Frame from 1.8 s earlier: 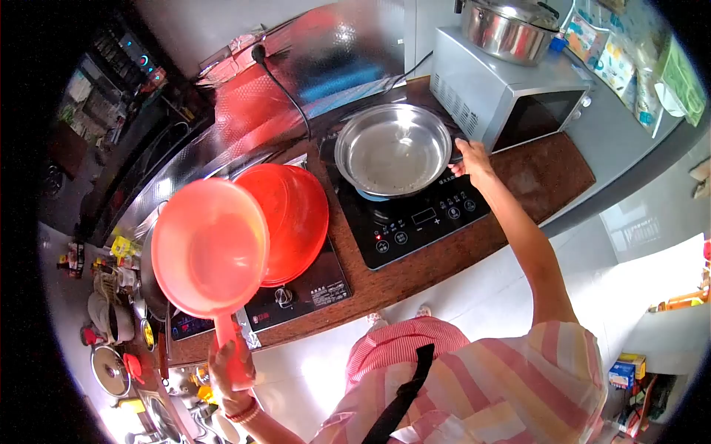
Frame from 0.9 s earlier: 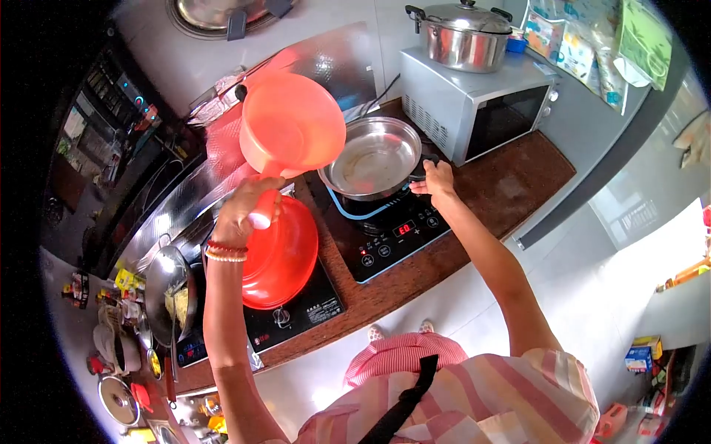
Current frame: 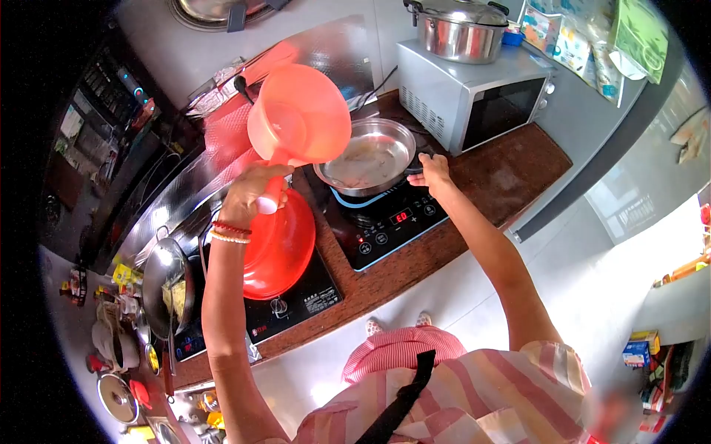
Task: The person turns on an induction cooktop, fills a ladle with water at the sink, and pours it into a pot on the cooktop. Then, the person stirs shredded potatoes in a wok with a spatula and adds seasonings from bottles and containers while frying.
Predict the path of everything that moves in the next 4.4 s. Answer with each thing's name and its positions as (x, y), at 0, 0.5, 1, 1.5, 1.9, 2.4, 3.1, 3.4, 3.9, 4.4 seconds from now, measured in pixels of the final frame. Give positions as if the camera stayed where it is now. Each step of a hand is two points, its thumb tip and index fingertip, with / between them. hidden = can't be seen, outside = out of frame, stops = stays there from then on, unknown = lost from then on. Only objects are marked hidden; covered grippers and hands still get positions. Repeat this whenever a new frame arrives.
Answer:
pink plastic water ladle: (298, 119) (308, 122) (316, 117) (322, 118) (330, 111) (292, 129) outside outside hidden hidden
left hand: (282, 171)/(289, 174) (303, 169)/(301, 172) (311, 166)/(306, 171) (319, 174)/(311, 168) (317, 170)/(304, 153) (313, 200)/(309, 199) outside outside outside outside
right hand: (421, 152)/(425, 159) (415, 145)/(415, 156) (450, 152)/(446, 157) (492, 297)/(488, 300) (488, 324)/(485, 327) (459, 330)/(458, 331) (329, 422)/(330, 420) (284, 424)/(287, 422) outside outside

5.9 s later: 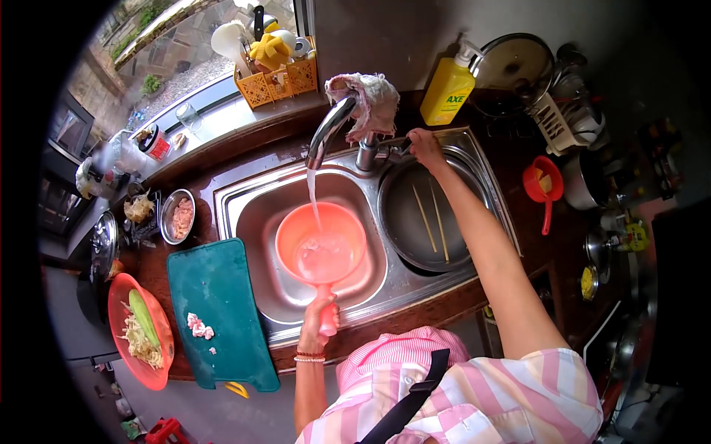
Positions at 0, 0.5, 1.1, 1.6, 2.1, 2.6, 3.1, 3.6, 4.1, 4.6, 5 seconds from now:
pink plastic water ladle: (321, 246) (322, 247) (324, 247) (324, 248) (323, 243) (352, 254) (536, 321) (634, 414) outside stops
left hand: (331, 296)/(334, 297) (332, 299)/(335, 298) (333, 300)/(336, 299) (334, 300)/(337, 299) (332, 298)/(336, 298) (332, 313)/(339, 311) (500, 362)/(496, 358) (629, 417)/(624, 418) (625, 438)/(619, 441) (621, 439)/(620, 437) outside
right hand: (411, 133)/(407, 137) (411, 133)/(407, 138) (410, 133)/(407, 138) (411, 134)/(407, 139) (409, 137)/(408, 138) (453, 218)/(458, 208) (481, 403)/(482, 402) outside outside outside outside

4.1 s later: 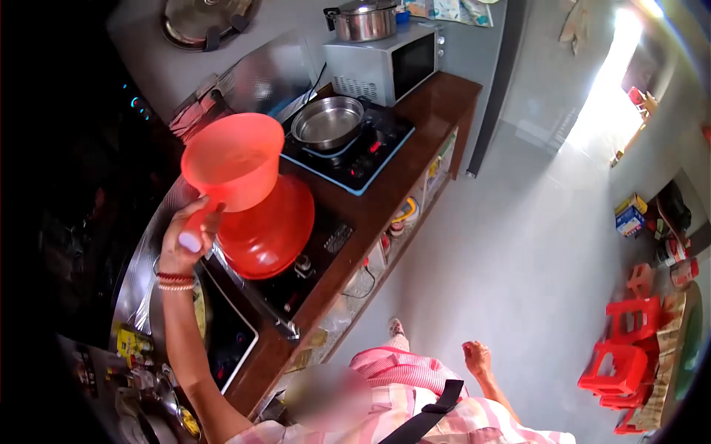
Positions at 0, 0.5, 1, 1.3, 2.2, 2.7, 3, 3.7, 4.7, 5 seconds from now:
pink plastic water ladle: (231, 165) (281, 94) (297, 82) (301, 80) (305, 76) (305, 76) (308, 77) (271, 93) outside hidden
left hand: (202, 197)/(220, 204) (267, 116)/(267, 122) (291, 100)/(288, 108) (296, 96)/(291, 104) (311, 113)/(298, 101) (314, 117)/(299, 105) (315, 117)/(301, 106) (287, 115)/(292, 117) outside outside
right hand: (467, 348)/(464, 347) (457, 244)/(456, 245) (446, 157)/(444, 157) (407, 111)/(403, 110) (355, 97)/(355, 97) (379, 109)/(376, 109) (403, 137)/(393, 130) (402, 180)/(390, 176) (198, 369)/(192, 346) (197, 367)/(198, 365)

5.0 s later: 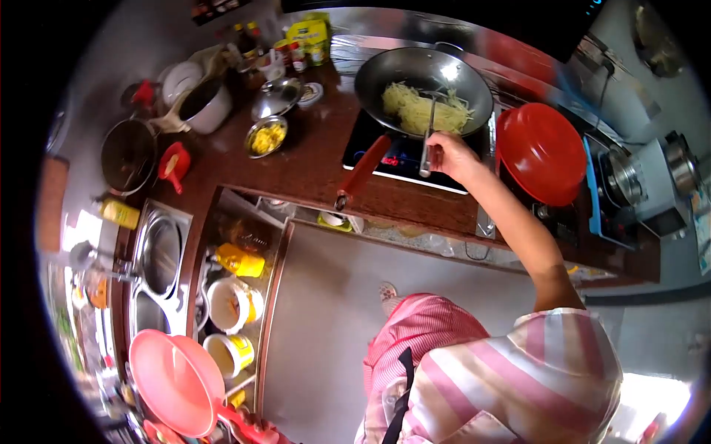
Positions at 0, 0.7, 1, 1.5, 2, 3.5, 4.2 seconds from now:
pink plastic water ladle: (178, 383) (167, 186) (171, 190) (185, 184) hidden (200, 158) (257, 119)
metal spatula: (429, 133) (472, 97) (467, 92) (479, 77) (459, 70) (440, 97) (445, 98)
shredded potatoes: (425, 111) (410, 106) (416, 104) (416, 94) (412, 90) (415, 98) (418, 96)
left hand: (239, 428)/(234, 415) (177, 250)/(189, 242) (181, 238)/(194, 230) (194, 227)/(208, 221) unknown
right hand: (426, 141)/(430, 143) (516, 71)/(510, 64) (480, 69)/(473, 66) (506, 45)/(502, 47) (491, 59)/(488, 55) (469, 107)/(473, 121) (482, 76)/(476, 79)

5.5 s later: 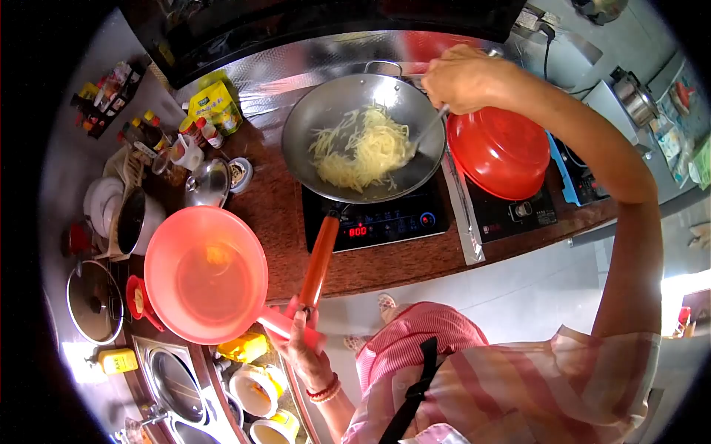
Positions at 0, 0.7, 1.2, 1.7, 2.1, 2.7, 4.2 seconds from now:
pink plastic water ladle: (207, 275) (207, 271) (183, 295) (166, 425) outside outside outside
metal spatula: (429, 129) (401, 129) (402, 150) (420, 157) stops
left hand: (300, 313)/(272, 305) (295, 312)/(270, 302) (267, 331)/(249, 322) (230, 440)/(225, 431) outside outside outside
right hand: (461, 100)/(448, 100) (453, 136)/(435, 127) (464, 175)/(447, 159) (399, 262)/(392, 232) (351, 296)/(347, 272) (176, 411)/(174, 409) (141, 396)/(142, 394)

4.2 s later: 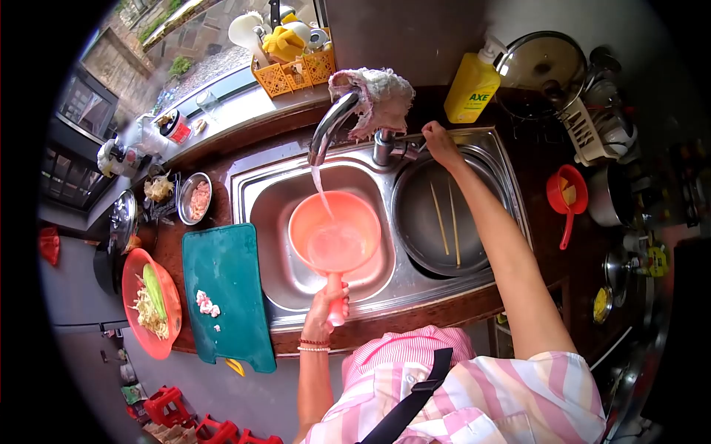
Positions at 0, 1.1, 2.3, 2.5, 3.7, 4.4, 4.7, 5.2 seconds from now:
pink plastic water ladle: (334, 234) (344, 244) outside hidden outside hidden hidden outside
chrome faucet lever: (417, 145) (437, 171) hidden hidden hidden hidden hidden outside
left hand: (346, 289)/(345, 286) (335, 303)/(338, 297) outside unknown
right hand: (427, 129)/(425, 128) (420, 170)/(427, 148) outside outside outside outside outside outside

